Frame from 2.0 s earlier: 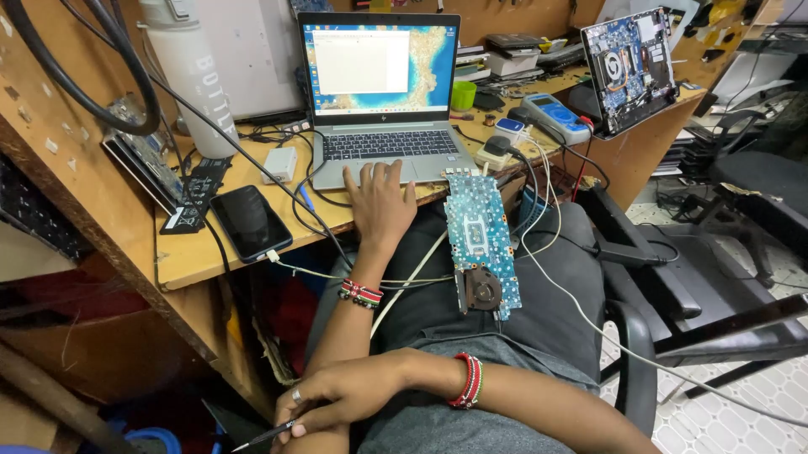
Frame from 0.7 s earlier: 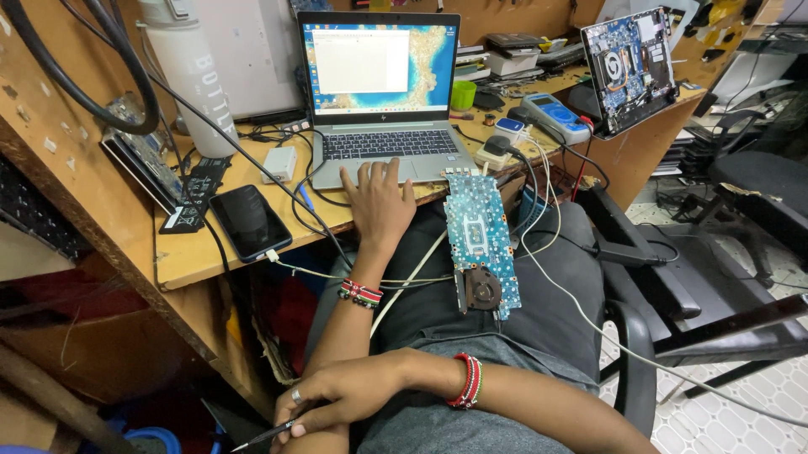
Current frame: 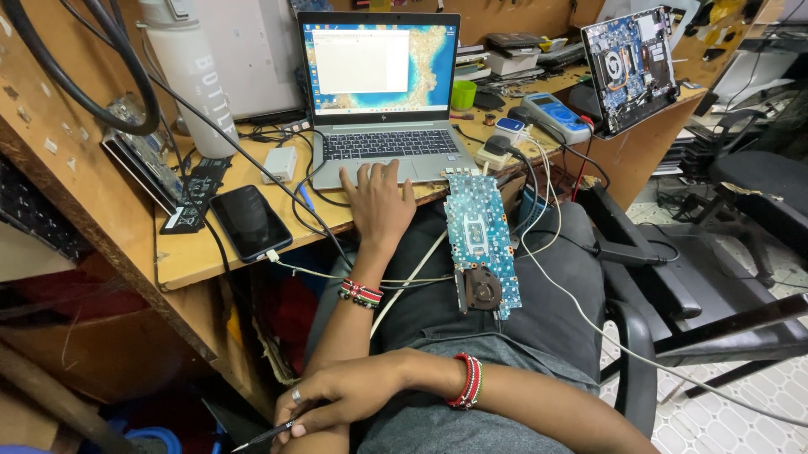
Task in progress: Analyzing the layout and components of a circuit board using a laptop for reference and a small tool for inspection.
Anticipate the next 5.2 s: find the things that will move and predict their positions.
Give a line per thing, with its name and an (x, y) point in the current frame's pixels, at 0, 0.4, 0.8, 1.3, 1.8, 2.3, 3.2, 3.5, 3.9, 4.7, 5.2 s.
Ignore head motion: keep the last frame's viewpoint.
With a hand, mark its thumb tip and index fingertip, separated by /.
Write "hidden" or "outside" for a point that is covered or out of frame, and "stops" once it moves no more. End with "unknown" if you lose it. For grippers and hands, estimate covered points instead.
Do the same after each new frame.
left hand: (409, 180)/(396, 163) (412, 180)/(397, 156) (412, 181)/(394, 150) (409, 178)/(395, 175) (403, 176)/(392, 179) (403, 175)/(392, 179) (410, 178)/(395, 154) (415, 179)/(402, 158) (414, 179)/(402, 160) stops

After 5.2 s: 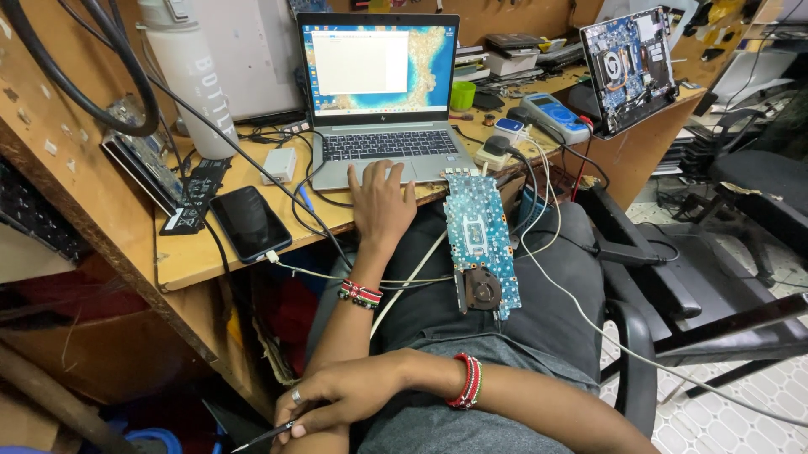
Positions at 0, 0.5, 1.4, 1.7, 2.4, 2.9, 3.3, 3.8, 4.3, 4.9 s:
black tweezers: (275, 431) (276, 431) (276, 431) (276, 431) (276, 431) (274, 431) (279, 419) (284, 421) (322, 417) (315, 424)
right hand: (295, 436)/(280, 445) (295, 436)/(278, 445) (296, 435)/(279, 445) (295, 435)/(281, 444) (295, 435)/(278, 444) (295, 436)/(278, 446) (294, 427)/(285, 426) (306, 424)/(298, 418) (331, 426)/(338, 432) (328, 427)/(315, 424)

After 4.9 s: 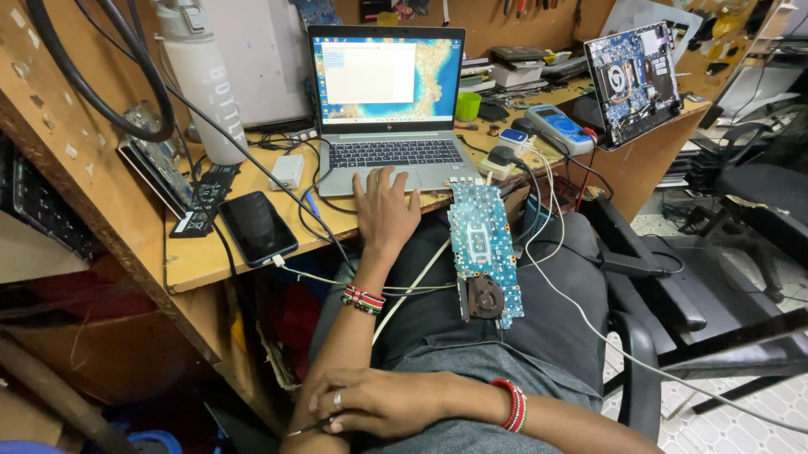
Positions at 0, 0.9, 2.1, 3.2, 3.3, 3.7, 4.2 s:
black tweezers: (319, 425) (327, 410) (339, 408) (324, 411) (326, 407) (332, 420) (338, 415)
right hand: (332, 429)/(319, 425) (333, 419)/(338, 422) (341, 421)/(344, 420) (334, 422)/(341, 429) (340, 415)/(338, 421) (341, 429)/(328, 421) (344, 428)/(350, 427)

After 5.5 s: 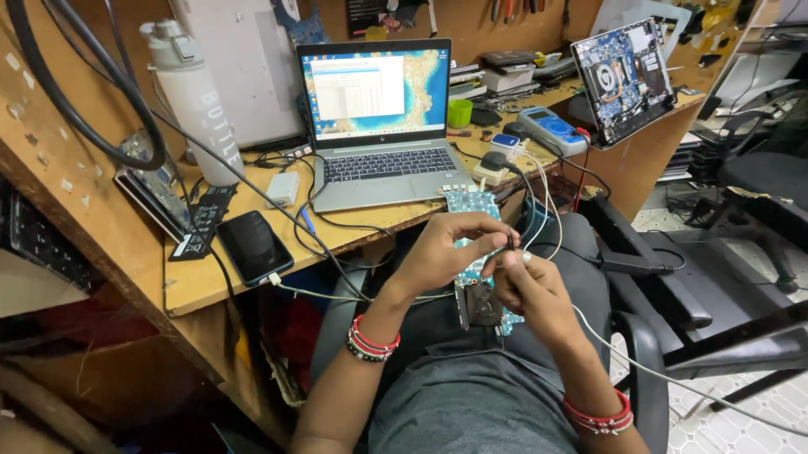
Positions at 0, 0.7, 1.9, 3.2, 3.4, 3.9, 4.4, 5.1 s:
black tweezers: (502, 250) (482, 257) (566, 237) (473, 253) (529, 275) (473, 275) (489, 286) (495, 301)
left hand: (509, 239)/(520, 234) (484, 237)/(478, 235) (413, 181)/(416, 192) (465, 236)/(463, 257) (467, 234)/(462, 260) (480, 242)/(469, 264) (475, 242)/(467, 264) (473, 240)/(465, 265)
right hand: (510, 253)/(486, 276) (484, 273)/(473, 271) (559, 264)/(545, 237) (524, 262)/(519, 288) (545, 264)/(537, 291) (521, 269)/(522, 297) (531, 267)/(527, 300) (526, 276)/(531, 305)

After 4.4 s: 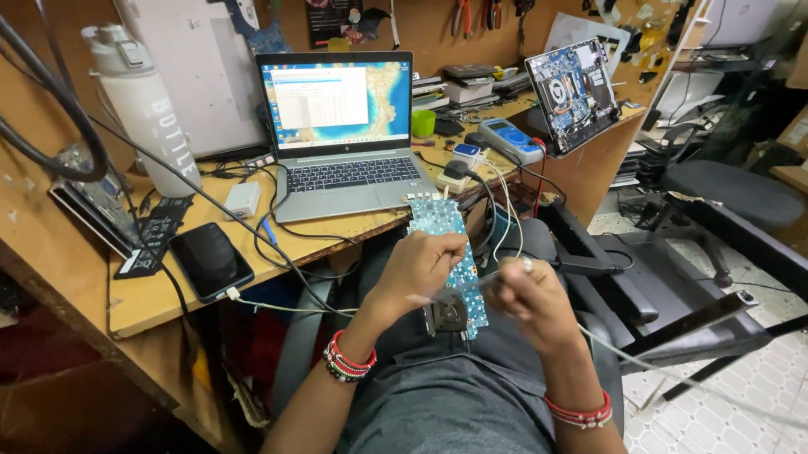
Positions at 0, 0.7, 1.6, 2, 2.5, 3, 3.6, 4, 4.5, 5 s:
black tweezers: (465, 288) (470, 302) (461, 290) (504, 291) (438, 300) (480, 309) (559, 366) (547, 339) (572, 327) (484, 290)
right hand: (504, 267)/(501, 299) (500, 275)/(505, 304) (471, 282)/(477, 310) (509, 267)/(502, 299) (477, 274)/(480, 306) (496, 272)/(485, 314) (568, 300)/(553, 337) (559, 275)/(542, 319) (559, 265)/(547, 312) (489, 267)/(484, 307)

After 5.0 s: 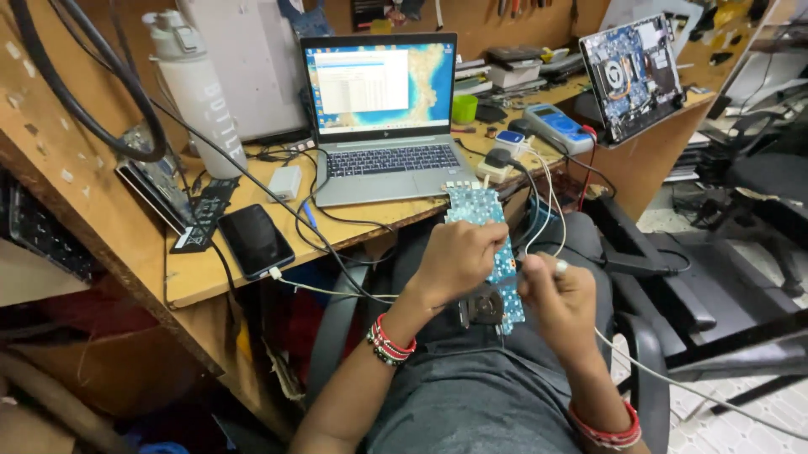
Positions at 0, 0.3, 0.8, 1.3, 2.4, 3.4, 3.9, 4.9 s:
black tweezers: (521, 280) (541, 307) (487, 283) (506, 276) (566, 202) (404, 239) (530, 267) (545, 329)
left hand: (493, 228)/(485, 254) (490, 229)/(483, 256) (493, 229)/(486, 256) (494, 229)/(485, 255) (277, 231)/(271, 225) (403, 235)/(433, 236) (501, 283)/(510, 301) (517, 333)/(542, 346)
right hand: (528, 257)/(521, 298) (562, 249)/(550, 297) (534, 252)/(518, 291) (535, 248)/(520, 287) (565, 235)/(548, 225) (404, 301)/(399, 303) (318, 268)/(312, 269) (283, 271)/(307, 274)

